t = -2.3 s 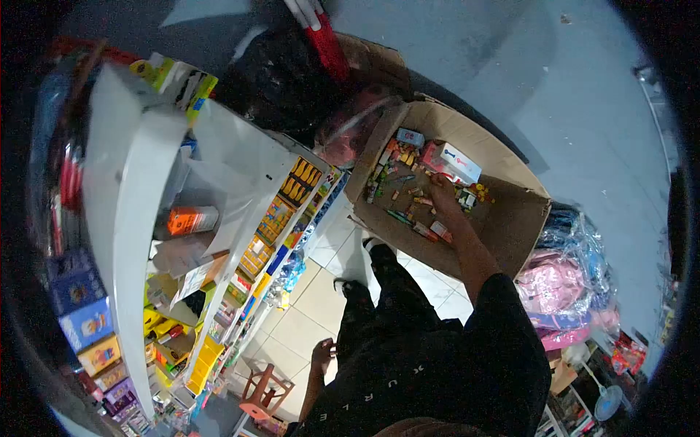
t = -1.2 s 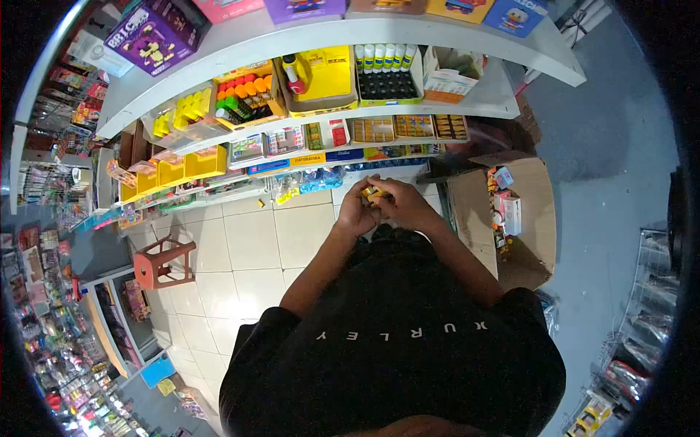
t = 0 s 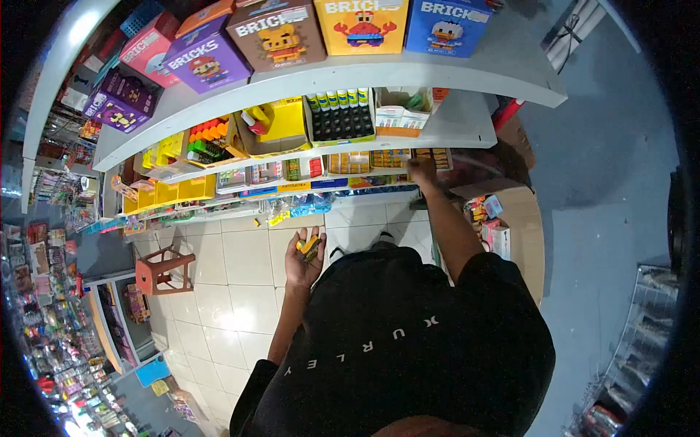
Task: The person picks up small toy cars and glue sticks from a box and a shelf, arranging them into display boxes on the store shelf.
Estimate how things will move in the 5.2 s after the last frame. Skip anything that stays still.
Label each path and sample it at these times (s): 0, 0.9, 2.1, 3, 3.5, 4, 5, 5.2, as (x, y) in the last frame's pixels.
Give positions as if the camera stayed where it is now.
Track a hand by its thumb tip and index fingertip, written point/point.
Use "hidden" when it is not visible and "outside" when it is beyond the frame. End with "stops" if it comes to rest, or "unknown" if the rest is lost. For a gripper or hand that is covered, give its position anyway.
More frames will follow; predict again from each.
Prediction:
small yellow and black eraser: (301, 246) (306, 253) (298, 249) (315, 238) (325, 233) (326, 250) (330, 213) (329, 213)
long yellow and black eraser: (311, 245) (315, 250) (307, 248) (337, 225) (446, 156) hidden hidden hidden
small green eraser: (311, 255) (317, 260) (309, 256) (334, 238) (330, 245) (332, 260) (335, 226) (336, 232)
left hand: (295, 235)/(305, 233) (300, 243)/(307, 239) (292, 239)/(299, 234) (328, 212)/(345, 208) (322, 223)/(334, 219) (320, 242)/(331, 236) (326, 202)/(342, 196) (324, 203)/(337, 196)
right hand: (404, 163)/(407, 162) (406, 144)/(408, 136) (406, 166)/(405, 160) (348, 237)/(345, 223) (446, 158)/(448, 151) (443, 137)/(446, 130) (342, 234)/(340, 223) (345, 236)/(342, 227)

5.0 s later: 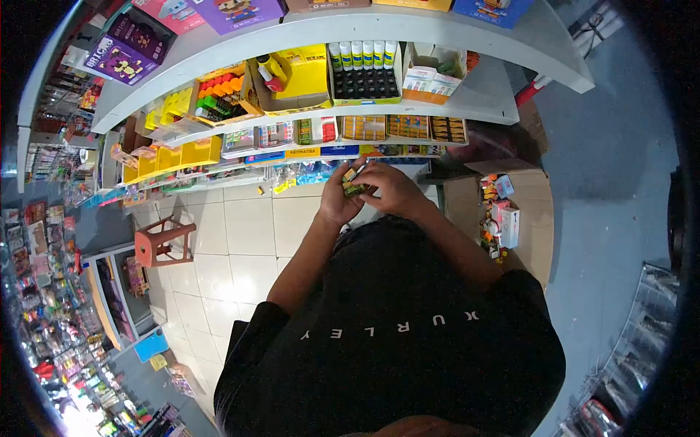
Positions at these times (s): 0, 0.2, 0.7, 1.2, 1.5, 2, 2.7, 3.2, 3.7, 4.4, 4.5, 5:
small yellow and black eraser: (349, 176) (346, 176) (314, 198) (298, 223) (283, 230) (235, 232) (230, 228) (241, 181) (264, 183) (259, 209) (258, 212) (255, 217)
small yellow and black eraser: hidden hidden (317, 208) (303, 230) (286, 237) (238, 239) (234, 234) (245, 188) (268, 194) hidden hidden hidden
small green eraser: (353, 190) (356, 196) (396, 161) (353, 141) (325, 128) hidden hidden hidden hidden hidden hidden hidden
left hand: (345, 164)/(362, 159) (341, 166)/(355, 160) (309, 191)/(320, 182) (293, 217)/(299, 208) (277, 223)/(282, 214) (231, 228)/(234, 220) (227, 222)/(231, 214) (237, 175)/(247, 166) (261, 176)/(268, 174) (257, 203)/(262, 202) (255, 207)/(260, 205) (252, 211)/(256, 210)
right hand: (362, 198)/(360, 186) (364, 200)/(362, 190) (394, 158)/(394, 161) (354, 142)/(355, 140) (324, 133)/(325, 124) (324, 112)/(326, 101) (327, 126)/(324, 108) (251, 189)/(250, 179) (270, 197)/(265, 184) (366, 125)/(378, 123) (367, 121)/(378, 116) (371, 126)/(379, 122)

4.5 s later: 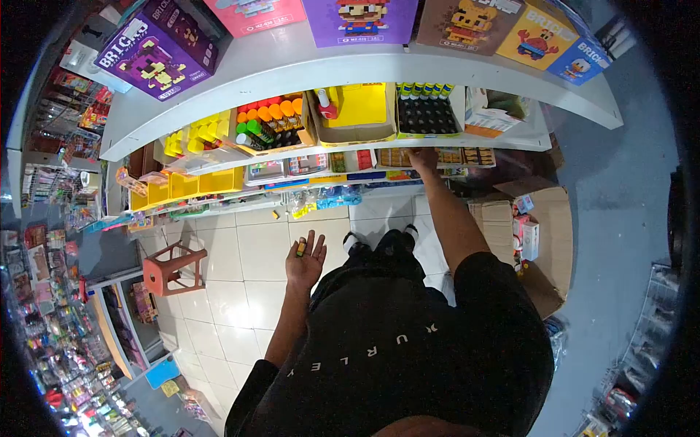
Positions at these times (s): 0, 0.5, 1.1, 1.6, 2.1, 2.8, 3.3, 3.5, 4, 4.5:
small yellow and black eraser: (301, 248) (297, 253) (317, 235) (458, 206) (441, 213) (399, 167) (398, 181) (397, 186) (395, 199) hidden
left hand: (296, 242)/(303, 241) (292, 247)/(299, 246) (313, 228)/(322, 226) (461, 192)/(476, 198) (431, 198)/(450, 204) (362, 237)/(376, 230) (321, 251)/(336, 241) (304, 254)/(318, 244) (296, 220)/(312, 211) (334, 224)/(348, 218)
right hand: (406, 148)/(415, 142) (407, 152)/(413, 147) (410, 179)/(410, 172) (479, 220)/(481, 210) (447, 222)/(445, 209) (400, 171)/(400, 167) (352, 176)/(351, 175) (339, 200)/(337, 199) (395, 202)/(399, 201) (457, 157)/(460, 149)

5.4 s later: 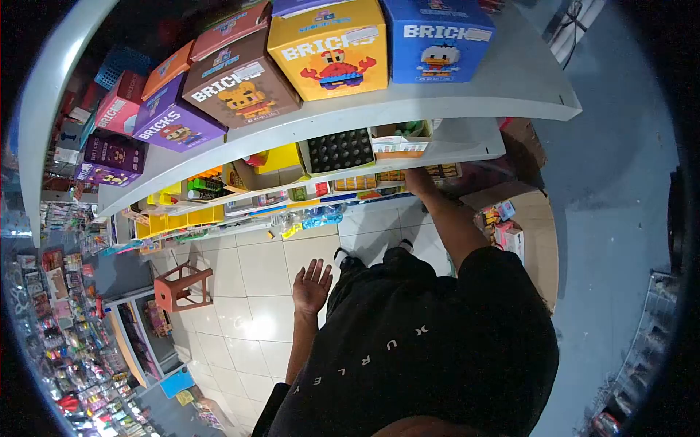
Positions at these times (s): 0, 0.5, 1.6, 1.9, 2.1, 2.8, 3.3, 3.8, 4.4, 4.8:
blue pen-shaped stick: hidden hidden (476, 226) (476, 226) (476, 226) (476, 226) (476, 226) (476, 226) (476, 226) (461, 237)
left hand: (302, 269)/(316, 260) (335, 243)/(349, 239) (412, 230)/(417, 235) (405, 235)/(408, 239) (394, 233)/(404, 239) (393, 243)/(395, 247) (382, 250)/(385, 253) (383, 250)/(386, 253) (382, 251)/(384, 255) (386, 239)/(391, 242)
right hand: (407, 172)/(404, 158) (390, 225)/(389, 216) (474, 293)/(476, 291) (466, 278)/(469, 275) (461, 267)/(463, 264) (461, 253)/(466, 248) (458, 251)/(463, 245) (461, 245)/(466, 237) (461, 232)/(467, 227) (470, 243)/(476, 240)

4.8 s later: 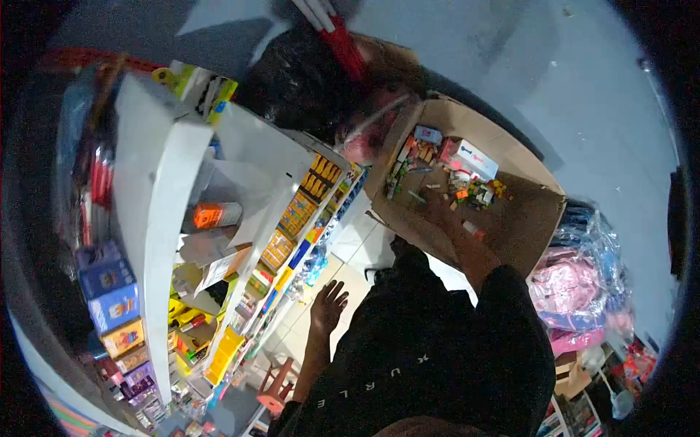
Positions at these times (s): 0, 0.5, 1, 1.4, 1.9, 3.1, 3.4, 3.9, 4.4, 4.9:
blue pen-shaped stick: (403, 209) (371, 272) (324, 351) hidden hidden (187, 292) hidden hidden hidden hidden
mint green pen-shaped stick: hidden (331, 298) (301, 341) (295, 344) (300, 341) (289, 350) (286, 348) (270, 349) (229, 359) (183, 306)
small orange-yellow erasers: hidden hidden (303, 332) hidden hidden (295, 354) stops
left hand: (323, 288)/(335, 281) (308, 281)/(330, 268) (288, 321)/(298, 320) (288, 335)/(306, 330) (295, 339)/(309, 335) (275, 343)/(279, 345) (276, 342)/(278, 344) (269, 334)/(277, 327) (283, 334)/(290, 333) (273, 339)/(279, 332)
right hand: (418, 206)/(422, 196) (331, 316)/(329, 293) (288, 340)/(293, 337) (293, 356)/(297, 344) (298, 358)/(300, 346) (184, 320)/(171, 307) (203, 319)/(193, 301) (267, 368)/(262, 354) (230, 364)/(228, 350) (203, 318)/(197, 302)

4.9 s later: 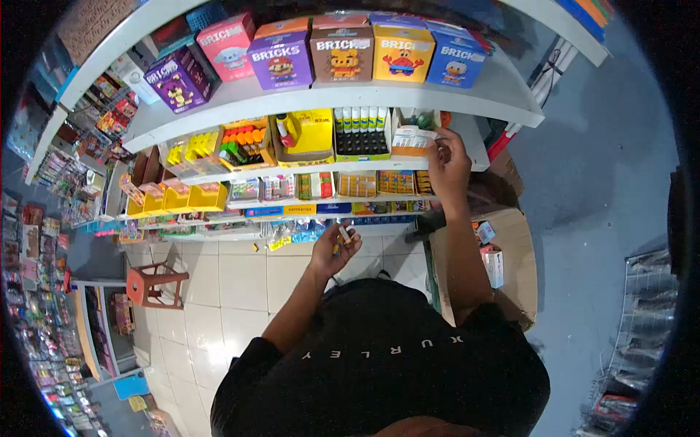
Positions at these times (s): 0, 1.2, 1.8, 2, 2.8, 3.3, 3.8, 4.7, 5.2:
small yellow and white eraser: (345, 234) (353, 227) (313, 194) (313, 193) (318, 192) hidden hidden hidden hidden
small orange-yellow erasers: (337, 247) (321, 250) (273, 278) (264, 276) (258, 278) (254, 271) (272, 252) hidden hidden
left hand: (334, 223)/(348, 223) (318, 233)/(327, 229) (267, 267)/(274, 261) (259, 265)/(266, 260) (254, 267)/(259, 261) (244, 258)/(256, 251) (261, 235)/(278, 229) (268, 251)/(275, 255) (267, 251)/(278, 253)
right hand: (429, 142)/(436, 133) (349, 220)/(351, 215) (313, 191)/(314, 192) (315, 193)/(315, 193) (321, 197)/(323, 193) (315, 195)/(316, 195) (268, 240)/(269, 236) (368, 186)/(369, 178) (363, 186)/(363, 180)

